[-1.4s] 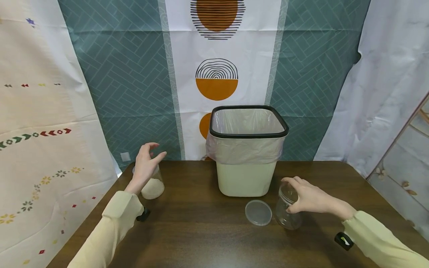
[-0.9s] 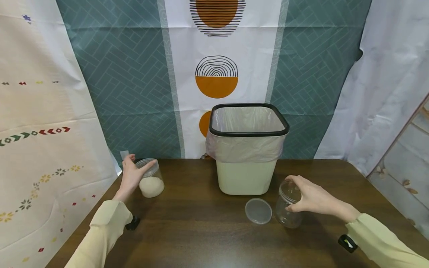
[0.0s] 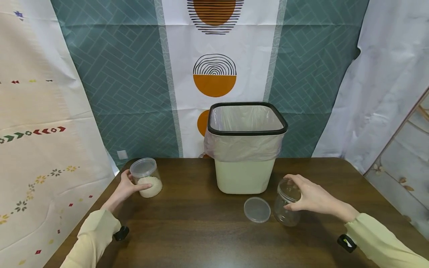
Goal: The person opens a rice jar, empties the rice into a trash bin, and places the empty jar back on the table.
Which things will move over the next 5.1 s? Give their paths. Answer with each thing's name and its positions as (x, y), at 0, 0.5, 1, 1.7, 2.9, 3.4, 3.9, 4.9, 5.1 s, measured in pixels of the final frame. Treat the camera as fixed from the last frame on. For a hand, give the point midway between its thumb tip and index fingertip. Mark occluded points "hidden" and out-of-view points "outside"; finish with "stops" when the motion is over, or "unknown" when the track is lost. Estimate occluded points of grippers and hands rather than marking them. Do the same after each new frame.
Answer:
clear plastic jar with rice: (147, 179) (147, 178) (147, 179) (151, 174) (161, 169) (170, 170) (182, 171) (212, 174) (216, 174)
clear round plastic lid: (143, 166) (143, 166) (143, 167) (147, 161) (158, 154) (169, 154) (184, 154) (219, 158) (223, 158)
left hand: (136, 176) (147, 175) (142, 175) (146, 170) (158, 167) (168, 165) (181, 166) (213, 170) (218, 169)
right hand: (282, 194) (283, 193) (282, 194) (282, 194) (280, 183) (281, 170) (272, 164) (258, 162) (256, 162)

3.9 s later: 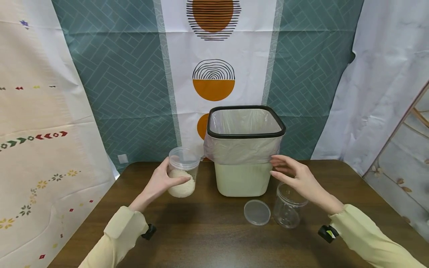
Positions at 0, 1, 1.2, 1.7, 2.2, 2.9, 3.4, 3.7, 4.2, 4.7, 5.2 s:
clear plastic jar with rice: (182, 173) (211, 176) (215, 176) (222, 176) (227, 174) (230, 175) (232, 175) (233, 175) (235, 176) (236, 179) (236, 185)
clear round plastic lid: (184, 156) (218, 160) (222, 160) (230, 162) (235, 160) (240, 160) (243, 161) (243, 161) (245, 162) (246, 165) (245, 170)
left hand: (182, 169) (213, 172) (217, 171) (224, 172) (229, 170) (233, 171) (235, 172) (236, 172) (238, 172) (238, 176) (239, 181)
right hand: (270, 166) (256, 163) (254, 164) (249, 163) (243, 162) (239, 161) (238, 161) (239, 162) (240, 162) (240, 165) (239, 168)

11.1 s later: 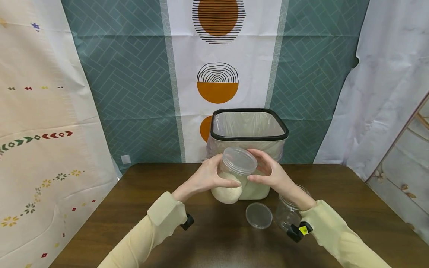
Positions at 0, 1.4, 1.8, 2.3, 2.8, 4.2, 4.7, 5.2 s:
clear plastic jar with rice: (232, 176) (236, 182) (232, 179) (233, 179) (231, 182) (205, 174) (202, 170) (202, 167)
clear round plastic lid: (240, 159) (245, 164) (241, 162) (243, 164) (245, 168) (250, 167) (245, 175) (240, 186)
left hand: (235, 172) (240, 176) (236, 174) (236, 176) (235, 180) (209, 171) (205, 167) (206, 164)
right hand: (247, 163) (246, 162) (250, 163) (244, 165) (239, 166) (245, 165) (240, 172) (233, 184)

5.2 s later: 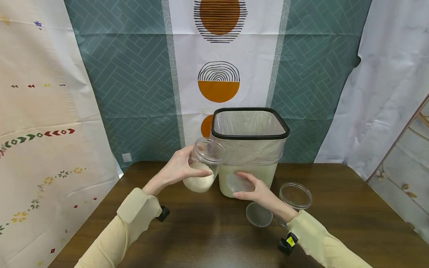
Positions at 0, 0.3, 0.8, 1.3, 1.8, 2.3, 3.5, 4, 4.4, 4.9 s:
clear plastic jar with rice: (203, 165) (203, 164) (203, 161) (203, 159) (203, 157) (202, 156) (200, 153) (199, 150) (200, 148) (198, 143)
clear round plastic lid: (240, 185) (235, 192) (231, 203) (229, 208) (227, 213) (226, 216) stops
left hand: (206, 162) (205, 161) (205, 157) (204, 155) (203, 154) (202, 152) (200, 148) (199, 145) (198, 142) (197, 137)
right hand: (234, 183) (230, 191) (226, 200) (224, 207) (222, 213) (220, 217) (221, 205) (220, 188) (224, 173) (234, 158)

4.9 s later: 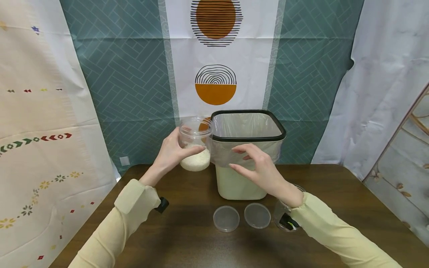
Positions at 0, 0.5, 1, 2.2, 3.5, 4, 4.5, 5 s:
clear plastic jar with rice: (195, 144) (193, 142) (192, 139) hidden (196, 125) (200, 122) (200, 118) (204, 117)
right hand: (231, 160) (247, 141) (257, 130) (274, 122) stops

